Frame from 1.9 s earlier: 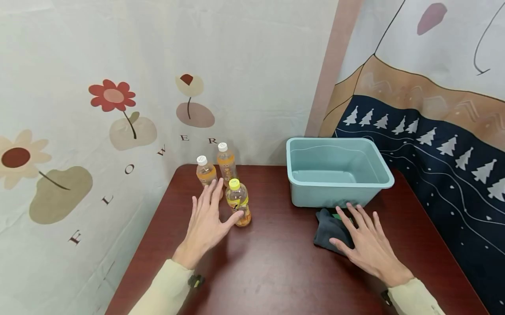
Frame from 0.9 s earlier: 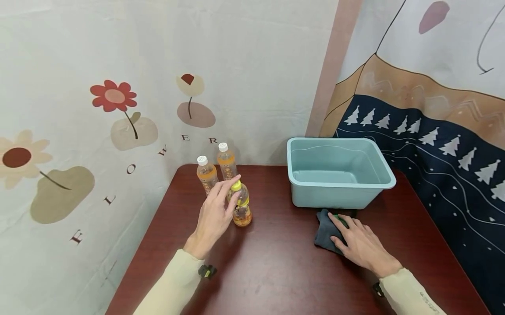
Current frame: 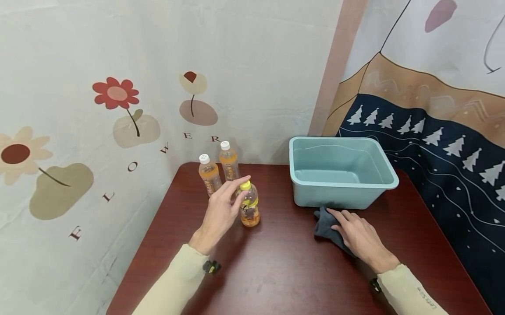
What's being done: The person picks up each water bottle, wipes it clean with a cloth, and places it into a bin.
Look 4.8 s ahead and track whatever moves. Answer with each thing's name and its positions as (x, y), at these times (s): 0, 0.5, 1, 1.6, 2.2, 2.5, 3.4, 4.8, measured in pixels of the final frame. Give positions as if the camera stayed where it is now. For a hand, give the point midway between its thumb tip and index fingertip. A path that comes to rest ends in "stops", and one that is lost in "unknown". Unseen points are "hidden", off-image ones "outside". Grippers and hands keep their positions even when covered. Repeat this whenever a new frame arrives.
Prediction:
yellow-capped drink bottle: (249, 206) (261, 210) (271, 214) (273, 222) (272, 229) (274, 225) (276, 218) (276, 220)
dark grey cloth: (328, 227) (321, 223) (308, 219) (290, 218) (283, 218) (287, 218) (294, 236) (296, 221)
left hand: (242, 185) (255, 190) (267, 196) (272, 200) stops
right hand: (325, 219) (316, 214) (302, 208) (284, 204) (274, 206) (275, 207) (279, 223) (281, 205)

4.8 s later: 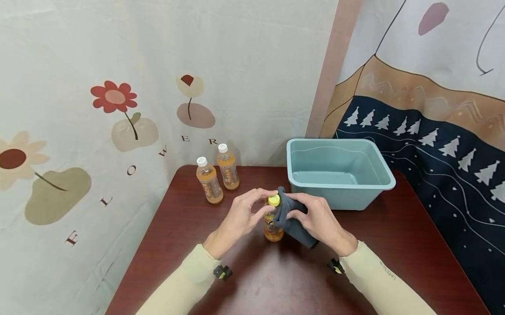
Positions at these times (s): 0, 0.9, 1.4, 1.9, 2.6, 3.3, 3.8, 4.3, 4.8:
dark grey cloth: (293, 222) (293, 227) (292, 239) (293, 244) (294, 236) (290, 219) (291, 222) (292, 232) (291, 242)
right hand: (278, 206) (279, 211) (279, 225) (278, 229) (279, 220) (272, 205) (277, 208) (279, 219) (279, 228)

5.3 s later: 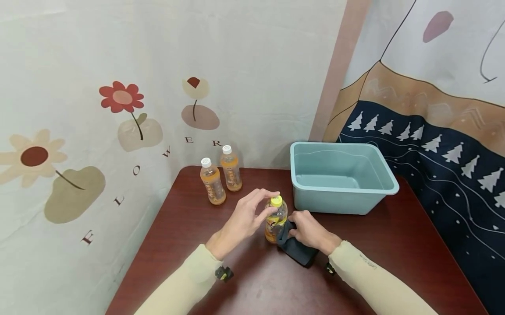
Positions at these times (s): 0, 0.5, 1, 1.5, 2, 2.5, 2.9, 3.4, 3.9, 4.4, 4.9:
dark grey cloth: (294, 245) (296, 238) (295, 223) (293, 219) (295, 219) (301, 220) (303, 220) (304, 220) (298, 218) (287, 222) (294, 228)
right hand: (281, 232) (282, 221) (280, 207) (277, 204) (279, 206) (287, 206) (289, 206) (290, 207) (285, 201) (273, 206) (278, 211)

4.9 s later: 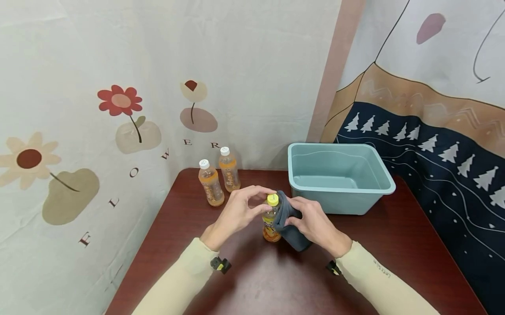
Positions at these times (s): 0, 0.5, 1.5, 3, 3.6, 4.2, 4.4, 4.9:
dark grey cloth: (291, 227) (293, 238) (294, 242) (293, 221) (295, 230) (294, 243) (294, 242) (295, 236)
right hand: (276, 211) (277, 225) (275, 226) (276, 209) (278, 217) (277, 231) (277, 231) (277, 221)

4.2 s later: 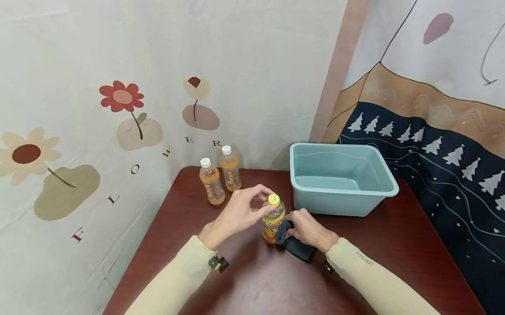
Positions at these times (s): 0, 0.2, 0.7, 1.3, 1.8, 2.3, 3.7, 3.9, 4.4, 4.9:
dark grey cloth: (294, 243) (295, 243) (296, 237) (293, 220) (293, 222) (296, 231) (295, 240) (296, 234) (292, 221) (291, 221)
right hand: (277, 231) (277, 231) (278, 221) (276, 207) (276, 209) (279, 216) (277, 224) (279, 218) (275, 208) (275, 208)

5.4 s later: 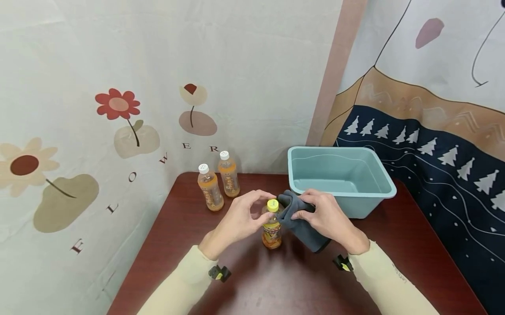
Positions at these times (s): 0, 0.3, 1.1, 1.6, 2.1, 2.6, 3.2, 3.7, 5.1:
dark grey cloth: (301, 224) (308, 226) (302, 226) (288, 225) (294, 241) (296, 251) (297, 242) (293, 226) (295, 250)
right hand: (285, 211) (291, 212) (286, 214) (273, 214) (279, 229) (278, 240) (279, 225) (276, 212) (281, 240)

